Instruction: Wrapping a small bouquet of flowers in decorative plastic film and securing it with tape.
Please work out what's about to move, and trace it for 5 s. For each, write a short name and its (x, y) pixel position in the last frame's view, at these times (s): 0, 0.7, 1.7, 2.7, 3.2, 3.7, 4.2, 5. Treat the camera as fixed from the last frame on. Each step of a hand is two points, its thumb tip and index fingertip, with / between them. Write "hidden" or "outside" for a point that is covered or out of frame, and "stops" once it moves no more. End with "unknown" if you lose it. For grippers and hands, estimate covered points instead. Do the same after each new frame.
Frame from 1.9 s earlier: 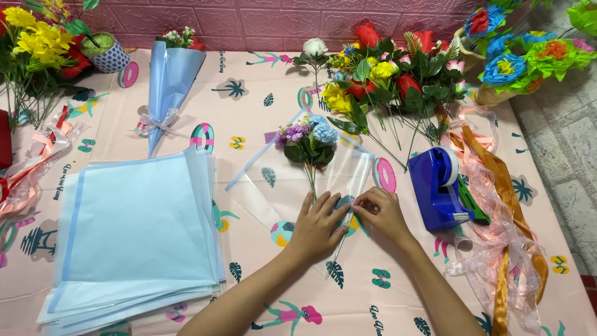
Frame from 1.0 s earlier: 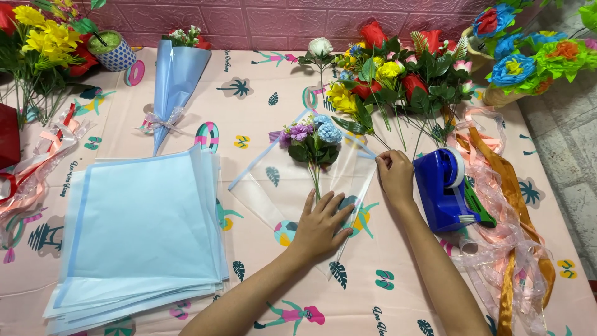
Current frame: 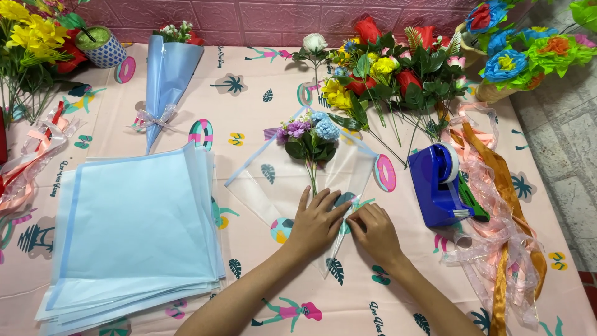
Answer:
right hand: (347, 219)/(351, 219) (328, 267)/(332, 270) (374, 160)/(377, 162) (362, 183)/(359, 171) (368, 186)/(366, 171) (470, 203)/(468, 202) (458, 206)/(458, 208) (465, 224)/(463, 225)

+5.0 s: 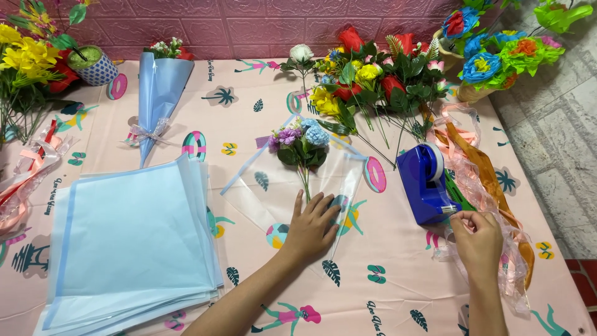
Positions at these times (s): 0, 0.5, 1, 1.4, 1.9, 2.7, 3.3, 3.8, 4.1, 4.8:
piece of clear tape: (451, 214) (451, 217) (355, 217) (321, 221) (323, 215) (354, 189) (343, 191) (342, 192) (346, 188) (343, 193)
right hand: (455, 221)/(453, 221) (453, 223)/(452, 222) (354, 217)/(353, 219) (320, 223)/(323, 223) (325, 218)/(323, 214) (354, 190)/(351, 189) (343, 193)/(343, 192) (343, 192)/(343, 190) (345, 189)/(345, 188) (343, 193)/(344, 193)

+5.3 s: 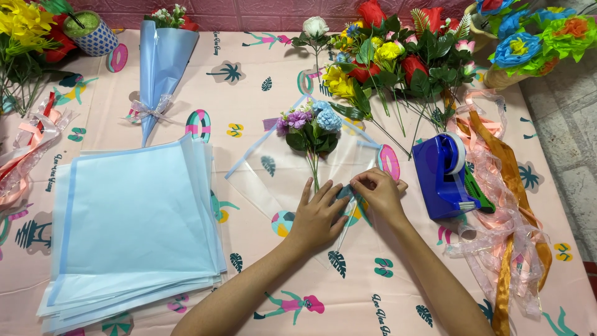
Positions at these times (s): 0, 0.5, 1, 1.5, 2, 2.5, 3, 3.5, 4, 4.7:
left hand: (350, 216)/(350, 200) (348, 215)/(350, 193) (348, 215)/(351, 195) (348, 215)/(351, 196) (348, 215)/(351, 197) (321, 181)/(330, 178) (262, 198)/(267, 189) (249, 178)/(238, 181) (235, 164)/(242, 157) (291, 204)/(287, 174)
right hand: (351, 180)/(353, 180) (350, 183)/(352, 182) (349, 182)/(352, 182) (355, 178)/(358, 178) (353, 178)/(349, 182) (353, 180)/(348, 179) (325, 201)/(321, 197) (301, 237)/(307, 236) (309, 235)/(311, 237) (313, 235)/(299, 217)

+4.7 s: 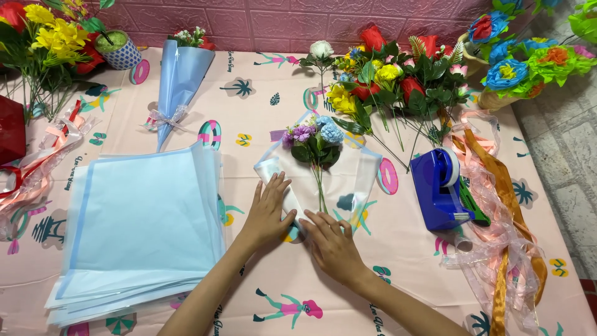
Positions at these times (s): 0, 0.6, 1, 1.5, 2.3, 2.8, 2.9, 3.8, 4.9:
left hand: (294, 210)/(291, 181) (294, 210)/(289, 188) (288, 204)/(280, 176) (266, 184)/(253, 160) (285, 204)/(270, 179) (286, 205)/(271, 182) (287, 204)/(271, 182) (283, 196)/(264, 170) (283, 202)/(271, 177)
right hand: (314, 239)/(301, 221) (298, 259)/(295, 230) (298, 258)/(295, 229) (298, 259)/(295, 230) (312, 265)/(303, 246) (308, 255)/(314, 249) (298, 233)/(306, 228) (307, 248)/(316, 244) (340, 241)/(336, 224)

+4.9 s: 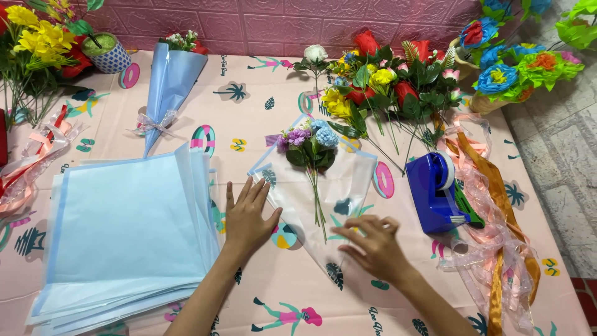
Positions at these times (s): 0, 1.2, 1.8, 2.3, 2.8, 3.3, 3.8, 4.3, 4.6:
piece of clear tape: hidden hidden (458, 225) (462, 227) (302, 203) (293, 198) stops
right hand: (339, 247)/(335, 230) (461, 206)/(460, 206) (460, 229)/(458, 229) (464, 231)/(466, 230) (302, 204)/(305, 202) (295, 199)/(298, 198) stops

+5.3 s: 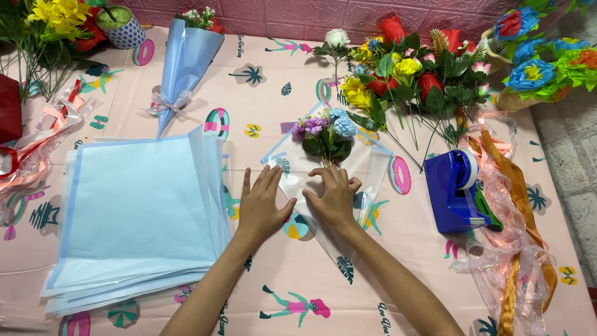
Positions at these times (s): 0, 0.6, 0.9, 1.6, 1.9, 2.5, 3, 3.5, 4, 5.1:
left hand: (298, 197)/(283, 172) (297, 198)/(283, 172) (297, 198)/(283, 172) (294, 200)/(283, 169) (289, 194)/(281, 164) (281, 191)/(276, 159) (325, 202)/(324, 180) (337, 205)/(327, 180) (338, 204)/(327, 179) (328, 199)/(332, 179)
right hand: (305, 190)/(309, 177) (303, 192)/(307, 191) (299, 180)/(303, 180) (289, 205)/(290, 181) (300, 243)/(297, 215) (304, 247)/(305, 234) (335, 211)/(329, 207) (373, 218)/(373, 236) (362, 217)/(362, 228) (352, 214)/(350, 209)

